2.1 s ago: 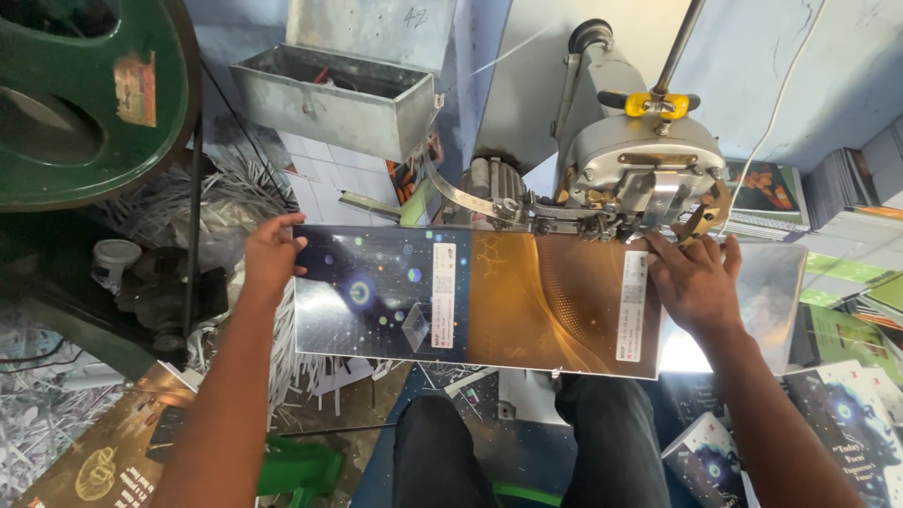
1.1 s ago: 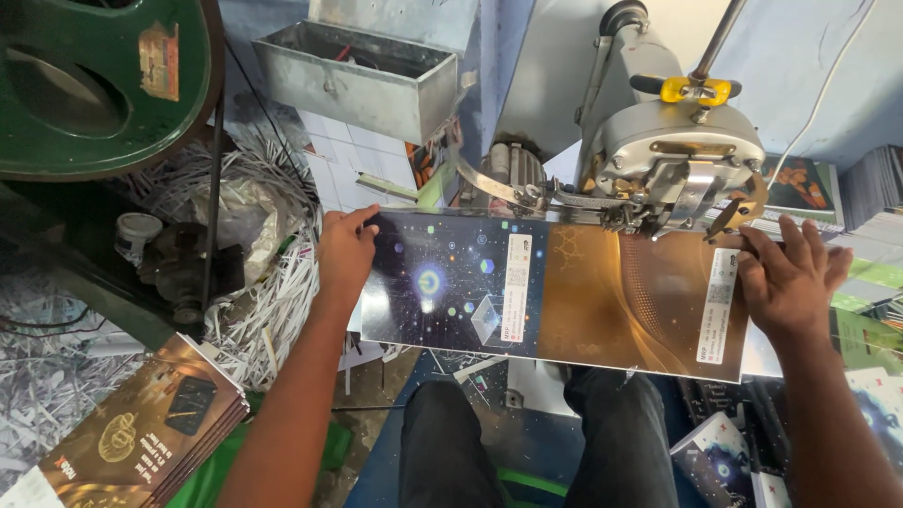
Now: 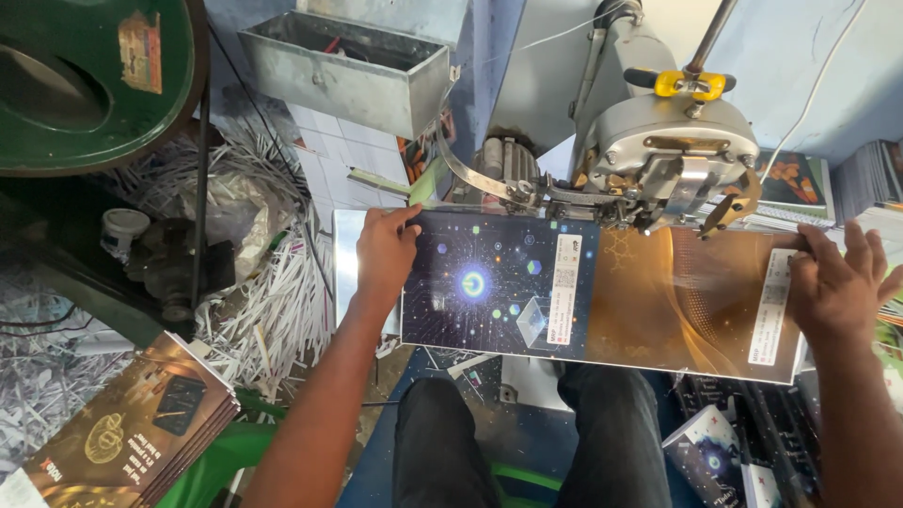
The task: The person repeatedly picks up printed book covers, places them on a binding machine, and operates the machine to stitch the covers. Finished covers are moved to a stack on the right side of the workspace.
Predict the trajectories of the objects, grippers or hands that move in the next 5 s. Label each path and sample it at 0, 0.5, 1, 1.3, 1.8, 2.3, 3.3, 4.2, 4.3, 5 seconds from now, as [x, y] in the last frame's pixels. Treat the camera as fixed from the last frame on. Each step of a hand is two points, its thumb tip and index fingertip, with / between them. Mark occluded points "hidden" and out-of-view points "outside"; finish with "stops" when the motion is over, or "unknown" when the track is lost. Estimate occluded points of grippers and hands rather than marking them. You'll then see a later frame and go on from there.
long blue and gold printed booklet: [598, 294] [623, 295] [655, 297] [660, 300] [700, 304] [722, 306] [770, 311] [799, 310] [802, 309] [858, 325]
left hand: [417, 230]/[418, 205] [439, 233]/[437, 219] [469, 243]/[471, 224] [471, 245]/[475, 226] [507, 260]/[516, 232] [528, 261]/[542, 235] [576, 266]/[590, 239] [597, 270]/[608, 242] [600, 270]/[608, 241] [611, 291]/[618, 248]
right hand: [807, 265]/[808, 244] [684, 248]/[690, 234] [691, 250]/[698, 243] [696, 252]/[705, 250] [663, 257]/[664, 223] [686, 257]/[693, 236] [667, 260]/[667, 226] [707, 279]/[718, 235] [736, 294]/[732, 230] [853, 315]/[850, 262]

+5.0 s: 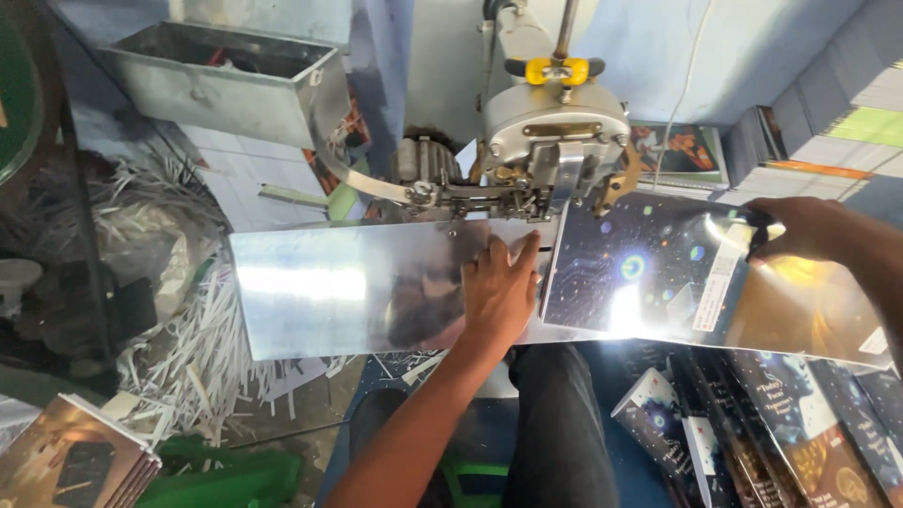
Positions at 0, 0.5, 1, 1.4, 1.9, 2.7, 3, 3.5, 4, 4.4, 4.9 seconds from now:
long blue and gold printed booklet: [742, 279] [852, 355] outside outside [648, 495] [648, 495] [648, 495] [648, 495] [648, 495] hidden hidden
left hand: [536, 275]/[535, 233] [563, 277]/[581, 252] [580, 289]/[592, 259] [583, 288]/[594, 259] [583, 289]/[600, 264] [579, 292]/[596, 265] [579, 293]/[596, 266] [560, 289]/[565, 278] [445, 276]/[434, 277] [351, 281]/[343, 266] [224, 328]/[213, 308]
right hand: [752, 263]/[745, 214] [883, 356]/[886, 336] outside outside [859, 428]/[859, 409] [847, 368]/[854, 352] [813, 315]/[822, 291] [687, 262]/[693, 230] [519, 289]/[506, 258] [411, 279]/[391, 246] [297, 275]/[289, 225]

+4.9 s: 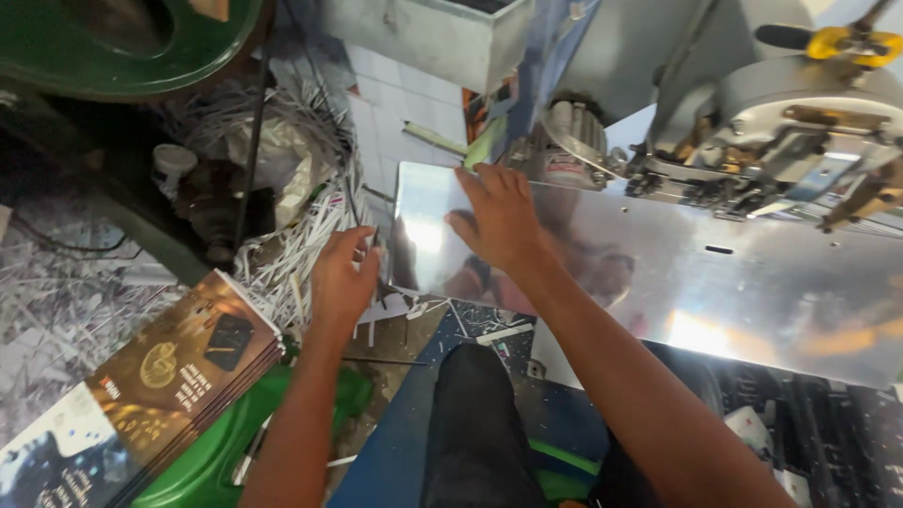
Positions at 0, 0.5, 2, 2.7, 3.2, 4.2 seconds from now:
long blue and gold printed booklet: [110, 423] [110, 423] [121, 419] [163, 409] [167, 417] [154, 419]
left hand: [375, 252]/[370, 231] [274, 323]/[251, 300] [316, 374]/[304, 348] [277, 362]/[241, 314] [282, 368]/[239, 316] [274, 371]/[231, 324]
right hand: [452, 220]/[459, 170] [445, 217]/[456, 167] [333, 336]/[334, 340] [357, 337]/[351, 327] [366, 342]/[361, 333] [350, 362]/[355, 371]

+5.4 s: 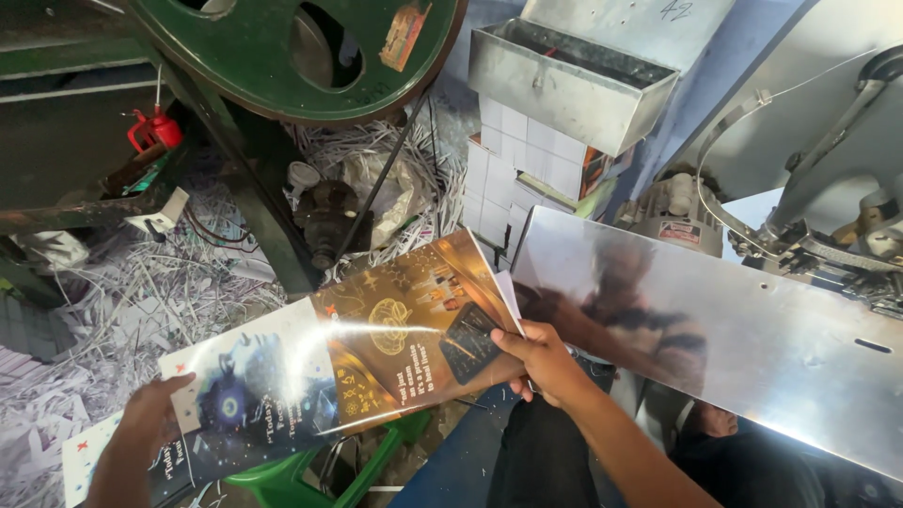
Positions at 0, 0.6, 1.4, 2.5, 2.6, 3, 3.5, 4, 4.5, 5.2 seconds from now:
long blue and gold printed booklet: [330, 360] [317, 310] [307, 330] [418, 234] [443, 239] [504, 267] [557, 288] [600, 306] [633, 314] [637, 316]
left hand: [193, 373]/[196, 382] [103, 413]/[108, 375] [72, 334]/[65, 326] [233, 160]/[230, 139] [272, 156]/[270, 139] [369, 171]/[371, 159] [426, 190]/[434, 181] [460, 201]/[468, 191] [488, 205]/[496, 195] [493, 207]/[502, 197]
right hand: [499, 334]/[490, 341] [498, 289]/[498, 301] [509, 268]/[494, 276] [642, 265]/[629, 261] [667, 270]/[650, 263] [715, 290]/[700, 291] [784, 312]/[778, 333] [850, 330]/[847, 344] [895, 347]/[894, 379] [890, 357]/[902, 326]

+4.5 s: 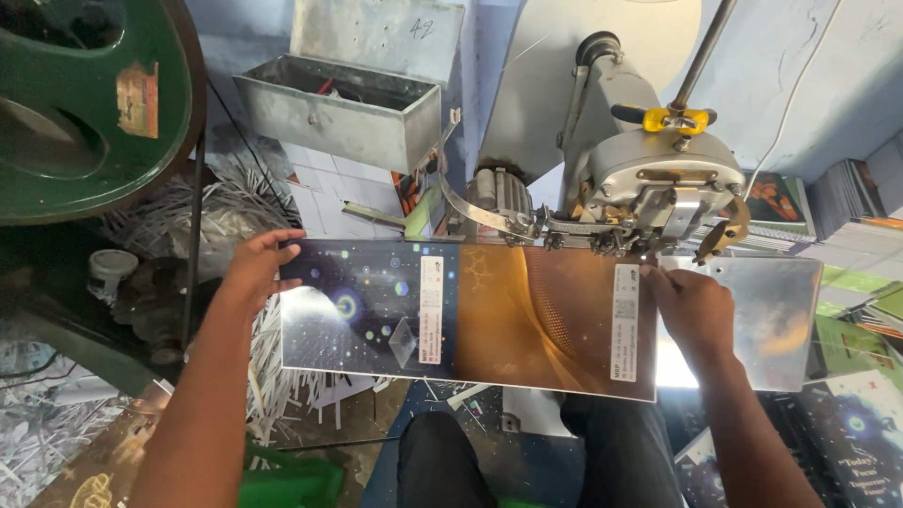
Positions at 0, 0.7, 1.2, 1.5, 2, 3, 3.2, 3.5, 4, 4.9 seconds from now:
long blue and gold printed booklet: [460, 312] [464, 312] [471, 316] [496, 317] [529, 316] [585, 321] [590, 321] [601, 321] [637, 322] [684, 324]
left hand: [297, 249]/[303, 236] [301, 250]/[309, 237] [310, 252]/[305, 240] [335, 254]/[328, 239] [365, 257]/[360, 245] [419, 263]/[413, 249] [420, 263]/[414, 249] [433, 262]/[427, 247] [470, 275]/[462, 266] [508, 296]/[511, 271]
right hand: [648, 270]/[659, 294] [650, 278]/[652, 249] [659, 280]/[657, 255] [686, 278]/[690, 263] [719, 276]/[717, 252] [785, 275]/[781, 257] [789, 278]/[785, 258] [735, 273]/[739, 262] [657, 276]/[662, 250] [659, 279]/[660, 248]

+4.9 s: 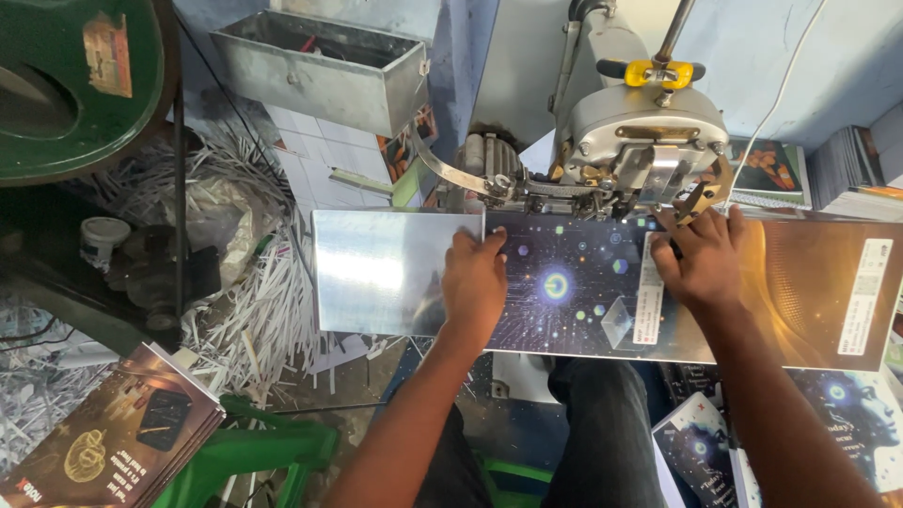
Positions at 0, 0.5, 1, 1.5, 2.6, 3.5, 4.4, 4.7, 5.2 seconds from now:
long blue and gold printed booklet: [680, 289] [703, 292] [738, 292] [773, 292] [789, 299] [885, 362] outside outside outside
left hand: [501, 258]/[504, 233] [522, 260]/[525, 235] [548, 262]/[556, 234] [577, 266]/[587, 236] [592, 270]/[604, 241] [685, 288]/[678, 254] [678, 294]/[686, 260] stops
right hand: [657, 243]/[660, 211] [680, 242]/[690, 228] [657, 247]/[663, 215] [653, 247]/[664, 212] [772, 288]/[746, 214] outside outside outside outside

